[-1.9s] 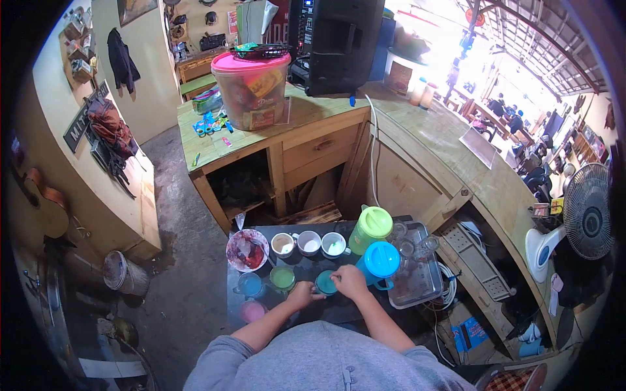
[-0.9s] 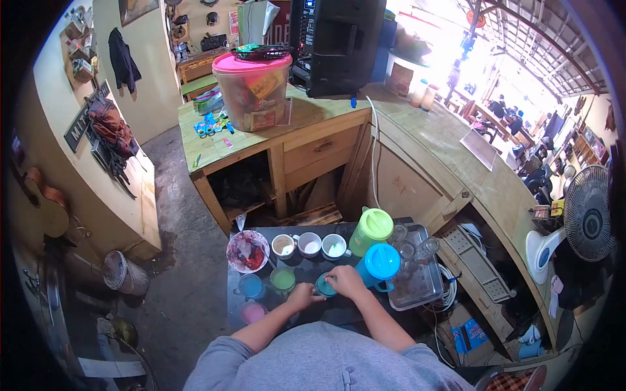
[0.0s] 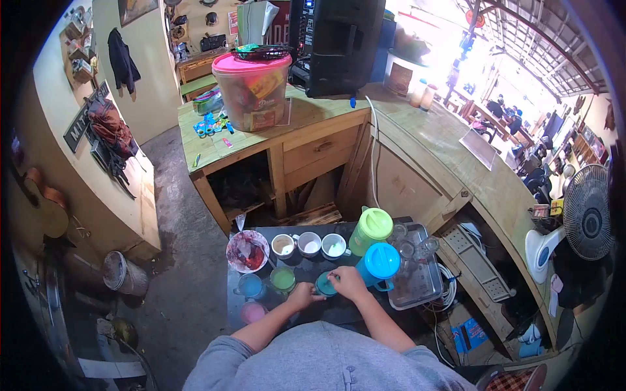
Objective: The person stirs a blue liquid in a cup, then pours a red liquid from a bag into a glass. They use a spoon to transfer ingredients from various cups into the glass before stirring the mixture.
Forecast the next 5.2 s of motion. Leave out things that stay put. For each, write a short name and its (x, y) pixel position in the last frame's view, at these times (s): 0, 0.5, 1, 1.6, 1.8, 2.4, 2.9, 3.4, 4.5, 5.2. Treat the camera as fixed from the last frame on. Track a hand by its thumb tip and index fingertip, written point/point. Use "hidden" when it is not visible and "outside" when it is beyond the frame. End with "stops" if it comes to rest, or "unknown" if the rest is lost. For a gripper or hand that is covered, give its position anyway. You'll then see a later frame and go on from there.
right hand: (329, 280)/(331, 277) (330, 280)/(331, 278) (331, 278)/(331, 276) (334, 278)/(335, 277) (332, 276)/(334, 274) (331, 275)/(331, 273) (332, 275)/(333, 273) (334, 277)/(335, 275) (333, 277)/(335, 277) (348, 278)/(347, 277)

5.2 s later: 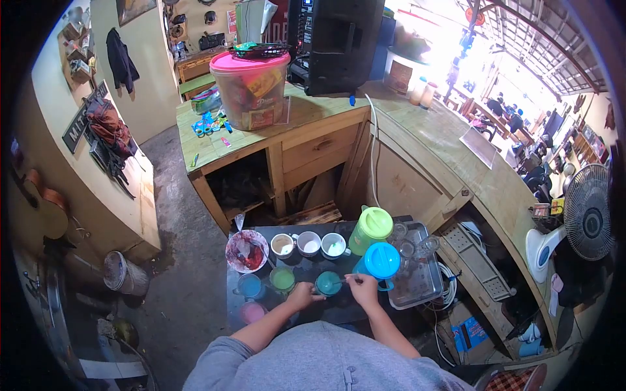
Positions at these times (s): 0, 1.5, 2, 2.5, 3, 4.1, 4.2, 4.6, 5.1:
glass mug of teal drink: (328, 283) (328, 284) (328, 284) (326, 284) (326, 284) (335, 292) (336, 293) (339, 297) (340, 297)
metal spoon: (341, 282) (346, 285) (344, 281) (328, 286) (328, 281) (333, 285) (339, 286) (342, 290) (346, 292)
left hand: (324, 299)/(309, 297) (324, 299)/(310, 296) (324, 299)/(309, 296) (324, 299)/(310, 296) (324, 299)/(309, 296) (331, 305)/(316, 300) (333, 306)/(317, 301) (337, 311)/(320, 307) (336, 309)/(321, 307)
right hand: (347, 278)/(347, 277) (360, 285)/(357, 282) (361, 284)/(360, 280) (330, 288)/(330, 286) (329, 283)/(330, 282) (337, 287)/(337, 284) (339, 288)/(340, 286) (344, 293)/(345, 291) (346, 293)/(346, 292)

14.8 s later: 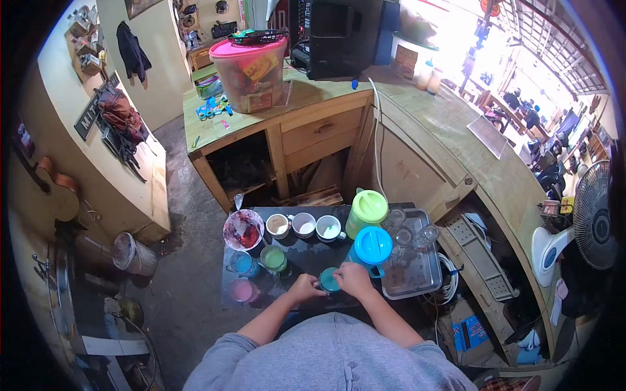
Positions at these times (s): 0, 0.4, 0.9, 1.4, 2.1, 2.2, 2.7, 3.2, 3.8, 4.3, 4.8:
glass mug of teal drink: (330, 281) (330, 280) (329, 280) (330, 280) (331, 280) (332, 280) (332, 281) (329, 280) (329, 280) (331, 282) (312, 286)
left hand: (327, 293)/(310, 290) (326, 293)/(310, 289) (326, 294)/(310, 290) (326, 293)/(309, 289) (326, 294)/(310, 290) (326, 294)/(310, 290) (326, 294)/(312, 289) (326, 294)/(311, 290) (326, 294)/(311, 290) (325, 295)/(310, 292) (314, 302)/(300, 301)
right hand: (334, 273)/(335, 271) (332, 273)/(332, 272) (335, 279)/(335, 277) (330, 276)/(331, 275) (339, 275)/(337, 273) (345, 274)/(343, 271) (349, 282)/(347, 278) (331, 282)/(330, 278) (331, 278)/(332, 275) (351, 278)/(350, 275) (355, 278)/(353, 274)

